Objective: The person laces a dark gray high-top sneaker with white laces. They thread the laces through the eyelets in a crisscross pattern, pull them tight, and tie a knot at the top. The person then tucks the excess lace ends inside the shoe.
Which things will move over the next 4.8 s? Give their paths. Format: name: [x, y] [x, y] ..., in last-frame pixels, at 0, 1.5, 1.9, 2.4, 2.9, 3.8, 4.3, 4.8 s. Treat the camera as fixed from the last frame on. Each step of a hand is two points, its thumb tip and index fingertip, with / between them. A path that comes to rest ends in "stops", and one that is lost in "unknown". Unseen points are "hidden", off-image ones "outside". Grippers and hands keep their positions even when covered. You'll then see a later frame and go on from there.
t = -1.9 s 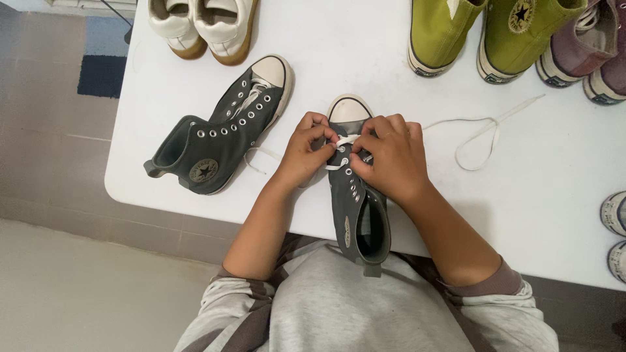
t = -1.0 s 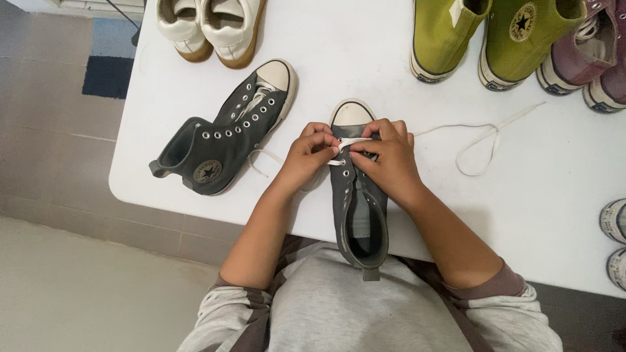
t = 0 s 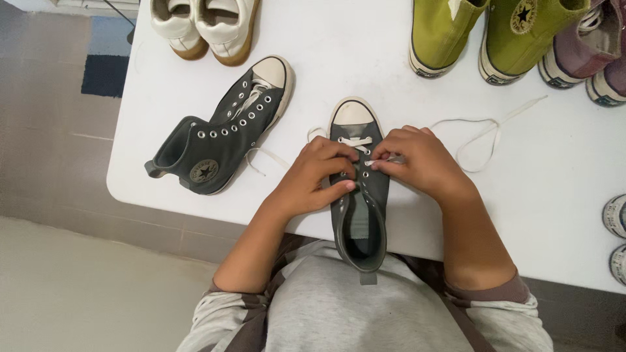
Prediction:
left hand: [352, 191]/[351, 179] [334, 187]/[335, 172] [350, 194]/[347, 170] [350, 198]/[342, 178] [335, 196]/[336, 175] [345, 201]/[340, 179] stops
right hand: [374, 170]/[377, 160] [368, 164]/[372, 166] [367, 166]/[372, 165] [369, 167]/[370, 163] [362, 165]/[367, 157] [363, 168]/[370, 163] [361, 166]/[365, 158] [364, 167]/[364, 155]

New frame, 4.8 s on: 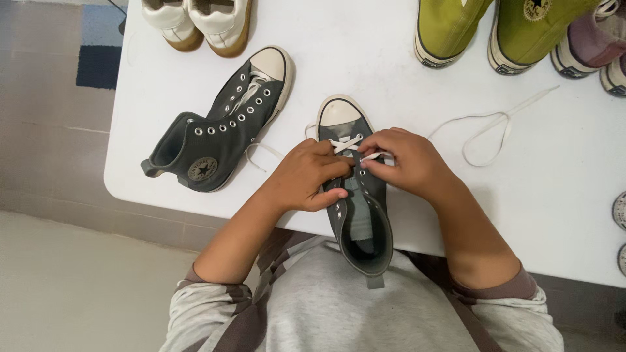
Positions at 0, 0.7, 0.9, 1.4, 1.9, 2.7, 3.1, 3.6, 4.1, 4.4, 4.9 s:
dark gray high-top sneaker: [356, 186] [354, 185] [353, 185] [356, 183] [356, 187] [370, 156] [373, 155] [376, 158] stops
white shoelace: [354, 149] [351, 148] [352, 148] [353, 147] [347, 150] [347, 150] [366, 120] [377, 139] [404, 137] [408, 141] [410, 146]
left hand: [348, 198]/[345, 176] [339, 197]/[335, 174] [337, 195]/[335, 174] [335, 199]/[353, 183] [356, 249]/[343, 209] [335, 151]/[329, 130] [327, 122]/[323, 127] [311, 77]/[310, 69] [415, 65]/[417, 47] [317, 43]/[315, 36] [393, 110]/[432, 96]
right hand: [366, 163]/[366, 151] [365, 160]/[367, 156] [368, 159]/[367, 156] [364, 166]/[367, 150] [382, 226]/[398, 192] [410, 175]/[387, 160] [415, 173]/[403, 163] [404, 159]/[392, 156] [517, 78]/[495, 100] [606, 123]/[550, 139] [467, 126]/[476, 81]

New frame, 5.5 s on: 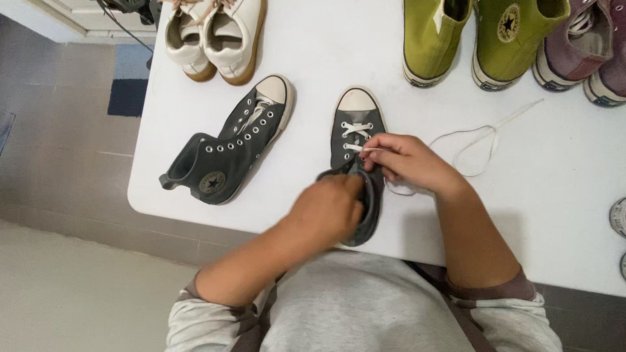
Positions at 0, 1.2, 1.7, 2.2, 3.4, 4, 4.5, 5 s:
dark gray high-top sneaker: [356, 166] [363, 146] [361, 149] [369, 150] [371, 147] [371, 147] [369, 155] [367, 154]
white shoelace: [364, 145] [389, 149] [391, 160] [394, 162] [393, 151] [393, 145] [390, 147] [383, 158]
left hand: [357, 203]/[357, 193] [335, 151]/[315, 129] [330, 145]/[328, 128] [348, 139]/[346, 85] [351, 162]/[353, 142] [353, 168]/[351, 143] [350, 173]/[349, 145] [352, 172]/[345, 144]
right hand: [373, 154]/[364, 158] [348, 172]/[348, 164] [396, 131]/[386, 134] [387, 142]/[382, 134] [366, 172]/[382, 168] [361, 171]/[372, 162] [359, 178]/[363, 165] [367, 167]/[369, 168]

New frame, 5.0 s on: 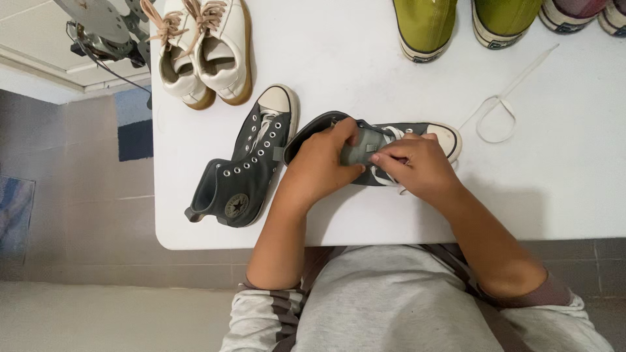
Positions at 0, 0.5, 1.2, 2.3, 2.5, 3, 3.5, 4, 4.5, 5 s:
dark gray high-top sneaker: [372, 150] [368, 149] [370, 151] [369, 154] [369, 154] [371, 153] [369, 155] [365, 157] stops
white shoelace: [389, 149] [392, 157] [382, 161] [382, 163] [382, 163] [384, 158] [385, 156] [389, 152] [389, 154] [384, 161]
left hand: [361, 170]/[348, 143] [351, 151]/[349, 132] [350, 151]/[348, 130] [349, 156]/[347, 137] [353, 155]/[351, 134] [365, 164]/[354, 131] [360, 159]/[354, 133] [355, 160]/[349, 134] stops
right hand: [376, 160]/[378, 161] [401, 133]/[396, 122] [375, 155]/[383, 136] [362, 161]/[372, 146] [362, 159]/[374, 152] [369, 141]/[380, 121] [384, 131]/[403, 115] [427, 78]/[430, 66] [416, 90]/[419, 89] [381, 146]/[370, 130]

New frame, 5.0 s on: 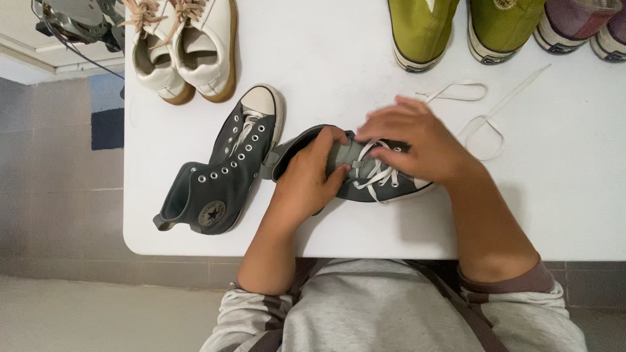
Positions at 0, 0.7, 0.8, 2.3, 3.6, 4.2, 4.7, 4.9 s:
white shoelace: [377, 169] [369, 161] [370, 162] [367, 168] [368, 170] [359, 170] [364, 169] [364, 169]
left hand: [348, 167]/[342, 138] [330, 148]/[317, 129] [327, 153]/[315, 141] [356, 181]/[351, 178] [357, 183]/[348, 185] [350, 181]/[348, 181] [350, 180]/[352, 184] [354, 175]/[352, 176]
right hand: [374, 154]/[365, 137] [377, 143]/[367, 139] [376, 154]/[367, 153] [370, 185]/[366, 172] [369, 185]/[372, 173] [366, 191]/[370, 180] [376, 172]/[367, 163] [368, 181]/[362, 170]

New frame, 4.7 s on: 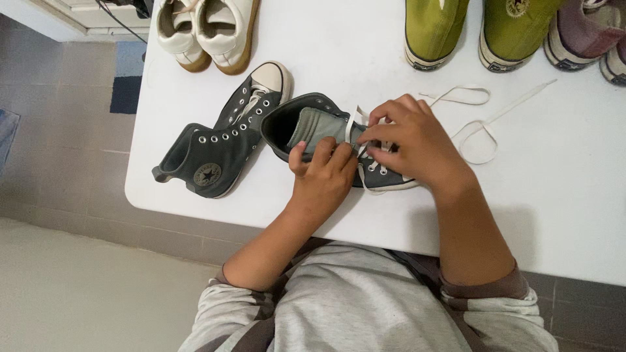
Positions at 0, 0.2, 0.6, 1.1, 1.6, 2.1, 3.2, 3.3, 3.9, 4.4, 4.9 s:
dark gray high-top sneaker: [347, 147] [349, 145] [348, 145] [347, 145] [344, 148] [340, 150] [334, 151] [334, 151] [334, 151] [333, 152] [332, 157]
white shoelace: [361, 149] [360, 149] [357, 149] [356, 151] [353, 155] [349, 158] [348, 157] [350, 157] [346, 162] [344, 165] [353, 157]
left hand: [346, 159]/[347, 163] [350, 155]/[348, 156] [345, 160]/[346, 162] [339, 171]/[342, 164] [332, 162]/[337, 157] [330, 158]/[330, 160] [336, 164]/[331, 163] [339, 167]/[332, 164] [332, 168]/[331, 169] [336, 172]/[329, 171] [333, 173]/[328, 174]
right hand: [372, 153]/[365, 143] [363, 162]/[359, 149] [362, 166]/[365, 157] [364, 156]/[357, 153] [361, 170]/[356, 161] [355, 175]/[355, 168] [354, 161]/[357, 151] [360, 150]/[357, 144] [347, 159]/[337, 157] [337, 161]/[339, 162] [358, 152]/[350, 146]

